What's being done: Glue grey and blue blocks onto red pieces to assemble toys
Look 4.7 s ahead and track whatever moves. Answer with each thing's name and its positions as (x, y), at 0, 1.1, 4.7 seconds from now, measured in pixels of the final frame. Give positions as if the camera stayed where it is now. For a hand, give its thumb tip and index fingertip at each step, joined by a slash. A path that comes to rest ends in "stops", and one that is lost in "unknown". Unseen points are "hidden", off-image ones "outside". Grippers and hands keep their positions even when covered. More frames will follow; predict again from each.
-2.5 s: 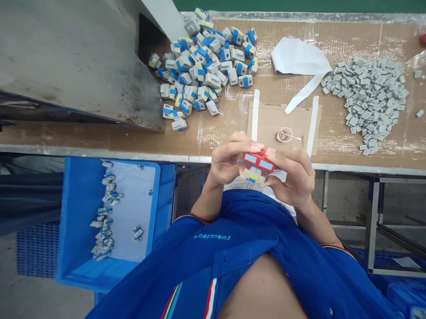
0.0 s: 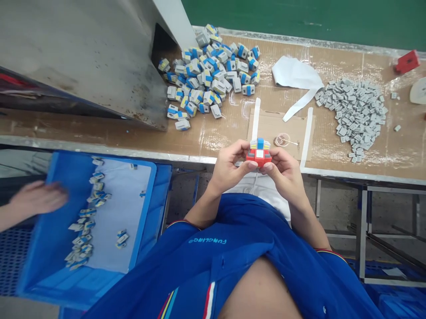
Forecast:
red toy with grey, blue and yellow blocks: (259, 153) (262, 157) outside
left hand: (258, 168)/(255, 156) (256, 172)/(258, 142) unknown
right hand: (261, 164)/(260, 158) (266, 171)/(273, 142) (320, 146)/(310, 155)

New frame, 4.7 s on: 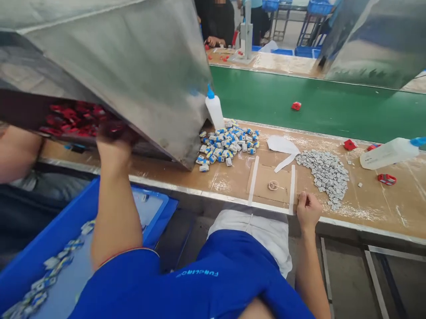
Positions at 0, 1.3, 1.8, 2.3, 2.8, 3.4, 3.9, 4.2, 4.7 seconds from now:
red toy piece with blue windows: hidden (268, 199) (271, 196) (261, 189) (261, 187) (261, 187) (261, 186) (261, 187) (262, 190)
right hand: (304, 192)/(300, 201) (268, 204)/(269, 190) (269, 200)/(274, 194) (280, 200)/(283, 195) (281, 187)/(278, 186) (279, 182)/(277, 186) (280, 181)/(280, 185) (288, 179)/(288, 187) (289, 179)/(289, 186)

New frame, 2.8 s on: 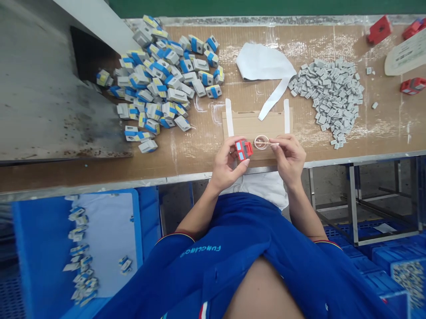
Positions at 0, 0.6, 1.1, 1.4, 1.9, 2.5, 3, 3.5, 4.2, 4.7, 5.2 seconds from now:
red toy piece with blue windows: (244, 150) (243, 149) (242, 148) (244, 149) (246, 152) (248, 154) (249, 154) (250, 156) stops
cotton swab for glue: (268, 143) (266, 141) (266, 139) (270, 138) (271, 140) (264, 148) (261, 152) (263, 152) (267, 138) (268, 143) (268, 143)
left hand: (250, 161)/(244, 141) (250, 162)/(241, 139) (249, 163)/(242, 139) (250, 164)/(242, 139) (253, 167)/(247, 142) (257, 167)/(250, 145) (258, 167)/(251, 145) (259, 169)/(254, 146) stops
right hand: (271, 143)/(266, 142) (269, 139)/(265, 142) (269, 137)/(269, 141) (282, 131)/(281, 139) (284, 131)/(283, 138) (266, 147)/(264, 149) (259, 150)/(259, 154) (258, 152)/(258, 157) (268, 137)/(266, 137) (324, 124)/(323, 119) (323, 123)/(325, 122)

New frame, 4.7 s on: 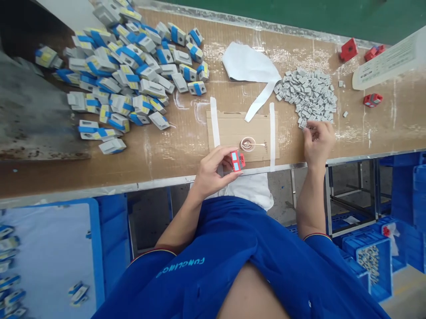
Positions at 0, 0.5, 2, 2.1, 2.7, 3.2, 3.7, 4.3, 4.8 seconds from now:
red toy piece with blue windows: (238, 160) (238, 160) (241, 163) (241, 163) (239, 164) (237, 165) (238, 168) (241, 176) (242, 171)
small grey block: hidden (309, 132) (246, 162) (247, 163) (245, 163) (243, 164) (244, 168) (246, 176) (247, 174)
left hand: (244, 174)/(239, 151) (244, 174)/(240, 151) (245, 176)/(244, 152) (246, 176)/(243, 151) (244, 178)/(242, 152) (242, 180)/(239, 152) (241, 184)/(241, 156) (243, 189)/(247, 166) (240, 191)/(248, 165)
right hand: (306, 128)/(305, 124) (305, 128)/(307, 127) (244, 160)/(245, 161) (243, 160)/(245, 162) (244, 161)/(245, 165) (243, 162)/(242, 168) (241, 167)/(243, 170) (242, 176)/(249, 180) (245, 174)/(249, 179)

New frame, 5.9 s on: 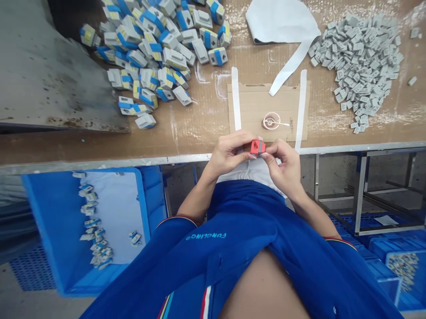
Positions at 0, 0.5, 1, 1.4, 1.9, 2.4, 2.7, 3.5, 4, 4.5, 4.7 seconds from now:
small grey block: (260, 155) (260, 155) (262, 157) (262, 154) (260, 153) (259, 151) (259, 149) (259, 148) (259, 145) (258, 148) (258, 148)
left hand: (260, 161)/(264, 142) (260, 160)/(264, 141) (258, 160)/(264, 142) (260, 158)/(264, 137) (259, 158)/(261, 139) (258, 155)/(260, 139) (257, 153)/(259, 138) (256, 151)/(257, 135) (256, 152)/(258, 134) (256, 155)/(258, 137) (257, 156)/(258, 137)
right hand: (261, 151)/(265, 161) (261, 152)/(266, 161) (262, 152)/(265, 162) (264, 154)/(261, 158) (262, 153)/(261, 159) (260, 153)/(261, 158) (260, 152)/(260, 156) (259, 152)/(257, 154) (260, 150)/(258, 153) (257, 150)/(264, 157) (257, 150)/(262, 157)

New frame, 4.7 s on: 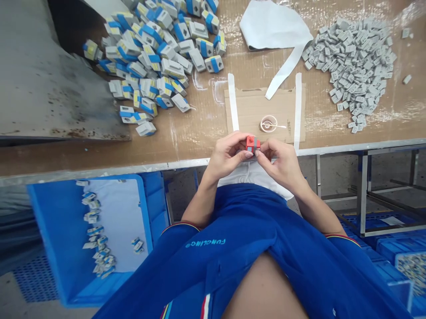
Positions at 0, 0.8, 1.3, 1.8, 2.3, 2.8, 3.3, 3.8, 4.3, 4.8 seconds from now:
red toy piece with blue windows: (252, 144) (252, 146) (251, 150) (251, 151) (243, 150) (249, 149) (253, 149) (254, 151) (254, 146) (253, 145)
small grey block: (256, 151) (256, 154) (254, 158) (254, 159) hidden hidden hidden hidden hidden hidden
left hand: (255, 158)/(256, 139) (255, 159)/(256, 139) (253, 160)/(256, 143) (252, 161)/(255, 143) (242, 161)/(242, 141) (252, 165)/(254, 141) (256, 162)/(258, 144) (259, 164)/(261, 143) (261, 159)/(260, 138) (260, 158)/(259, 136)
right hand: (256, 153)/(261, 159) (259, 154)/(259, 159) (257, 159)/(257, 165) (258, 158)/(258, 168) (246, 161)/(245, 159) (256, 156)/(255, 158) (259, 155)/(263, 163) (266, 153)/(266, 157) (277, 126)/(273, 125) (285, 117)/(282, 121)

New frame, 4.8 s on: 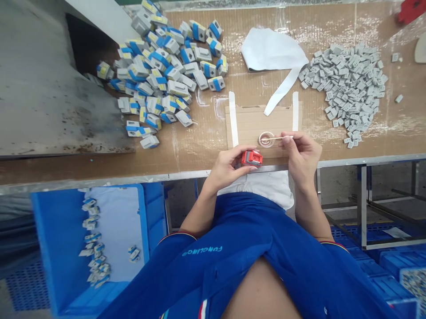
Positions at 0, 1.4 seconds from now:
cotton swab for glue: (278, 138) (267, 155)
right hand: (283, 135)/(280, 137) (271, 153)/(268, 149)

